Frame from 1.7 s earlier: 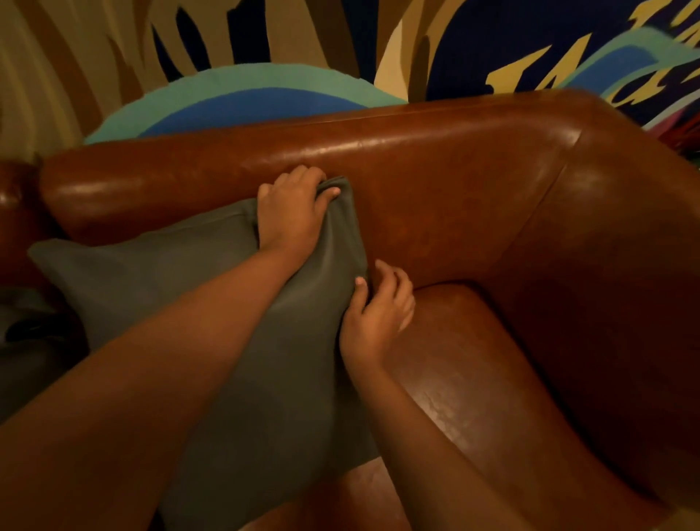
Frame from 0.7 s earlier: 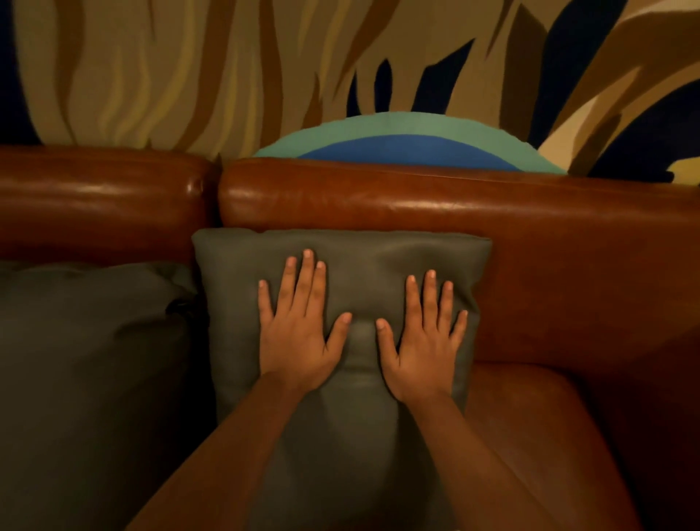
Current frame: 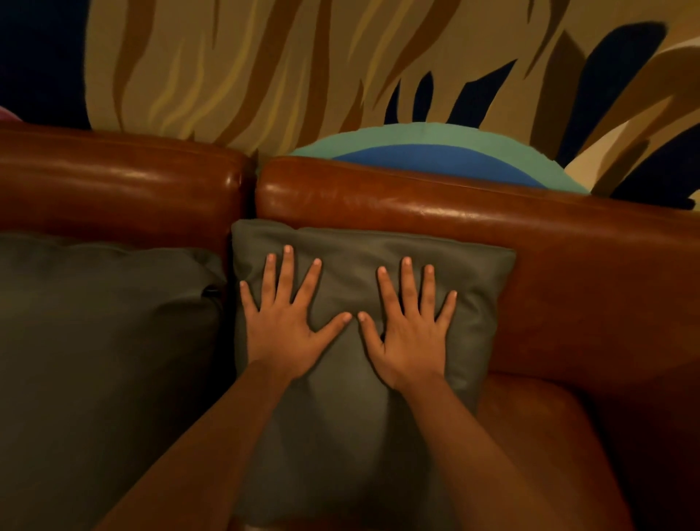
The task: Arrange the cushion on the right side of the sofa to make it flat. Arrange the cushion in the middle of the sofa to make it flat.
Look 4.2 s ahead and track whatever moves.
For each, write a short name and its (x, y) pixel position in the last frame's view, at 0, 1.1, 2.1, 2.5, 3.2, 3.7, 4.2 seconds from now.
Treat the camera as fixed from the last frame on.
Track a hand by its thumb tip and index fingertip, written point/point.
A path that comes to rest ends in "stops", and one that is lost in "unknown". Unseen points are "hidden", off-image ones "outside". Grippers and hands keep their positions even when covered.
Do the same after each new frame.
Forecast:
gray square cushion: (361, 361) (359, 365) (372, 375) stops
gray square cushion: (93, 372) (93, 372) (79, 383) (99, 381) (72, 376) (60, 366) (69, 381)
left hand: (347, 314)/(316, 261) (355, 408)/(340, 358) (12, 329)/(14, 272) (54, 251)/(77, 232) (222, 280)/(206, 262) (178, 242)/(182, 248) (163, 251)/(175, 249)
right hand: (363, 313)/(384, 268) (364, 413)/(391, 362) (43, 356)/(87, 294) (192, 262)/(224, 261) (90, 309)/(204, 307) (140, 302)/(203, 304) (179, 250)/(208, 253)

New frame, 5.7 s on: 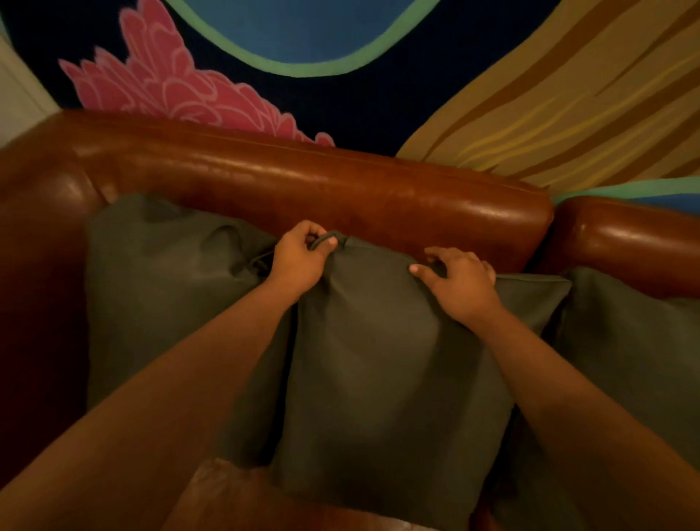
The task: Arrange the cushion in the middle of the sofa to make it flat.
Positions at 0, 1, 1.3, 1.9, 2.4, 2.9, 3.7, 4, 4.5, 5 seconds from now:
gray square cushion: (399, 378) (395, 370) (394, 371) (395, 366) (402, 371) (409, 357) (412, 355) (398, 331) (389, 321) (387, 321)
left hand: (334, 240)/(328, 242) (282, 204)/(284, 196) (297, 225)/(297, 207) (316, 236)/(311, 228) (353, 256)/(339, 223) (418, 322)/(411, 278) (443, 395)/(449, 344) (483, 452)/(507, 423) (477, 469)/(473, 462) (466, 471)/(469, 466)
right hand: (412, 262)/(421, 249) (429, 253)/(420, 260) (429, 255)/(420, 260) (433, 250)/(425, 257) (429, 351)/(455, 307) (431, 331)/(461, 292) (459, 360)/(488, 330) (478, 506)/(476, 496) (464, 505)/(471, 518) (478, 515)/(480, 506)

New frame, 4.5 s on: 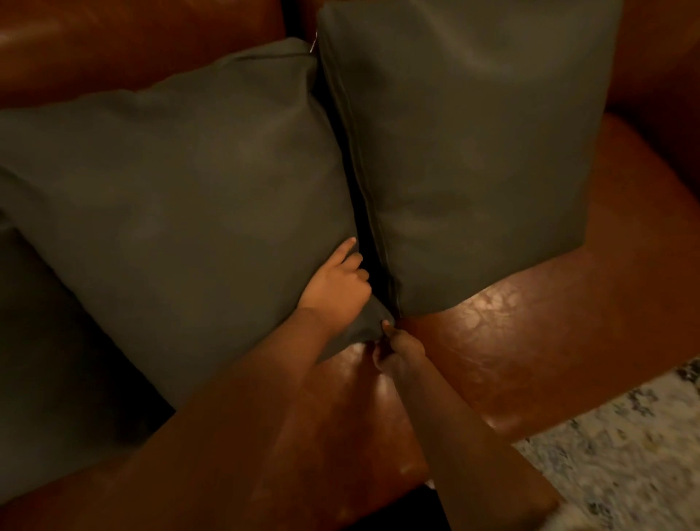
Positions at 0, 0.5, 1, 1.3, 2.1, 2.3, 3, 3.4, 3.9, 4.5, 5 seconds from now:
gray square cushion: (197, 214) (197, 215) (206, 230) (223, 233) (226, 209) (224, 215) (187, 248) (198, 227) (207, 227) (218, 242) (218, 240)
left hand: (356, 290)/(356, 287) (352, 298)/(352, 292) (327, 288)/(339, 261) (163, 423)/(149, 406) (173, 427)/(177, 424) (190, 430)/(184, 425) (166, 212)/(101, 160) (163, 184)/(100, 135) (175, 186)/(121, 144) (180, 241)/(123, 191) (159, 238)/(133, 196)
right hand: (375, 323)/(382, 328) (387, 323)/(388, 314) (365, 369)/(358, 362) (207, 428)/(202, 420) (181, 365)/(140, 337) (179, 371)/(139, 339) (188, 185)/(205, 99) (183, 163)/(198, 84) (190, 166)/(202, 95) (213, 241)/(213, 171) (209, 240)/(212, 173)

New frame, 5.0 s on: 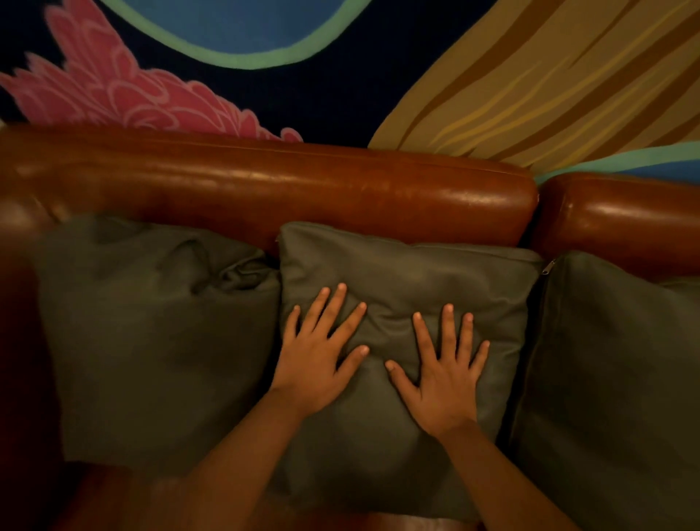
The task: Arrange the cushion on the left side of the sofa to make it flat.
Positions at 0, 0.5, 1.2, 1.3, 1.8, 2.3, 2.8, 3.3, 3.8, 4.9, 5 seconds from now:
gray square cushion: (399, 367) (387, 376) stops
gray square cushion: (159, 345) (166, 351) (166, 357) (164, 356) (162, 355) (168, 350) (168, 348) (179, 352) (180, 349) (177, 341) (174, 341)
left hand: (364, 346)/(361, 305) (187, 270)/(197, 257) (197, 271)/(208, 241) (194, 274)/(200, 239) (178, 254)/(183, 250) (169, 234)/(176, 242) (77, 208)/(102, 203) (89, 261)/(92, 250) (42, 202)/(55, 203) (27, 209)/(54, 194) (33, 213)/(50, 192)
right hand: (390, 361)/(418, 312) (246, 266)/(244, 265) (252, 269)/(242, 278) (286, 254)/(280, 255) (258, 230)/(272, 228) (239, 222)/(246, 227) (178, 212)/(202, 191) (107, 266)/(162, 238) (115, 267)/(168, 240) (256, 218)/(261, 197) (253, 236)/(258, 205)

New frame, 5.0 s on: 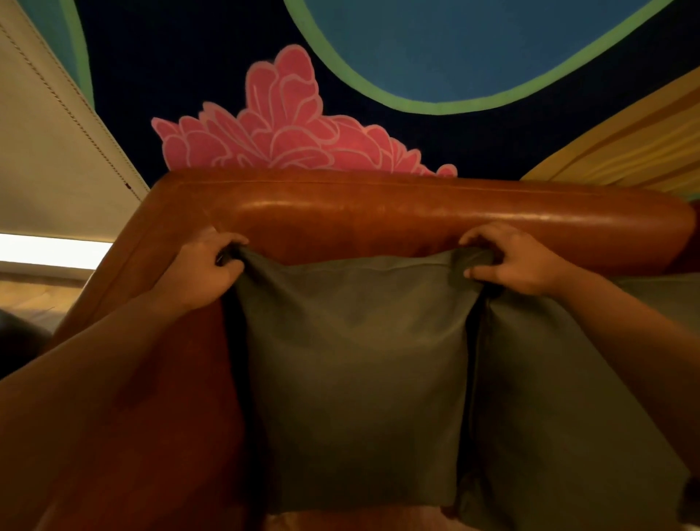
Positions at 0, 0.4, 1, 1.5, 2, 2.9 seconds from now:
gray square cushion: (357, 378) (360, 368) (363, 379) (356, 351) (355, 358) (347, 348)
left hand: (239, 261)/(249, 239) (237, 254)/(240, 250) (371, 356)/(353, 297) (366, 333)/(352, 282) (370, 334)/(356, 285) (424, 488)/(443, 433)
right hand: (467, 272)/(460, 242) (472, 247)/(471, 247) (386, 339)/(398, 294) (369, 359)/(382, 316) (373, 361)/(389, 316) (437, 500)/(443, 479)

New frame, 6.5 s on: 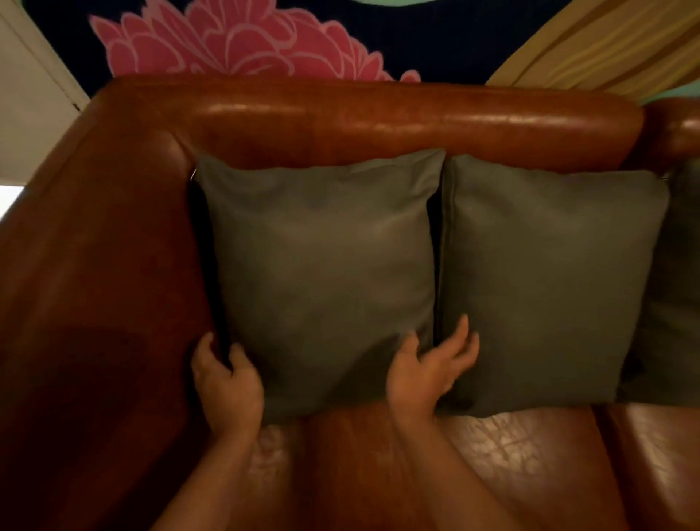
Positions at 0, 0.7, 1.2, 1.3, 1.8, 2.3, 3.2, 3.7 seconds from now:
gray square cushion: (326, 279) (326, 274) (325, 270) (325, 275) (322, 273) (325, 268) (327, 272) (321, 263)
left hand: (232, 344)/(207, 334) (311, 239)/(275, 207) (256, 198)/(239, 188) (216, 179)/(200, 179) (192, 161)/(189, 166) (203, 143)/(200, 147) (209, 138)/(212, 143) (394, 345)/(421, 308)
right hand: (413, 328)/(462, 315) (336, 241)/(358, 197) (351, 214)/(361, 183) (393, 168)/(405, 151) (448, 152)/(447, 150) (451, 155)/(448, 147) (467, 148)/(457, 148) (417, 347)/(418, 349)

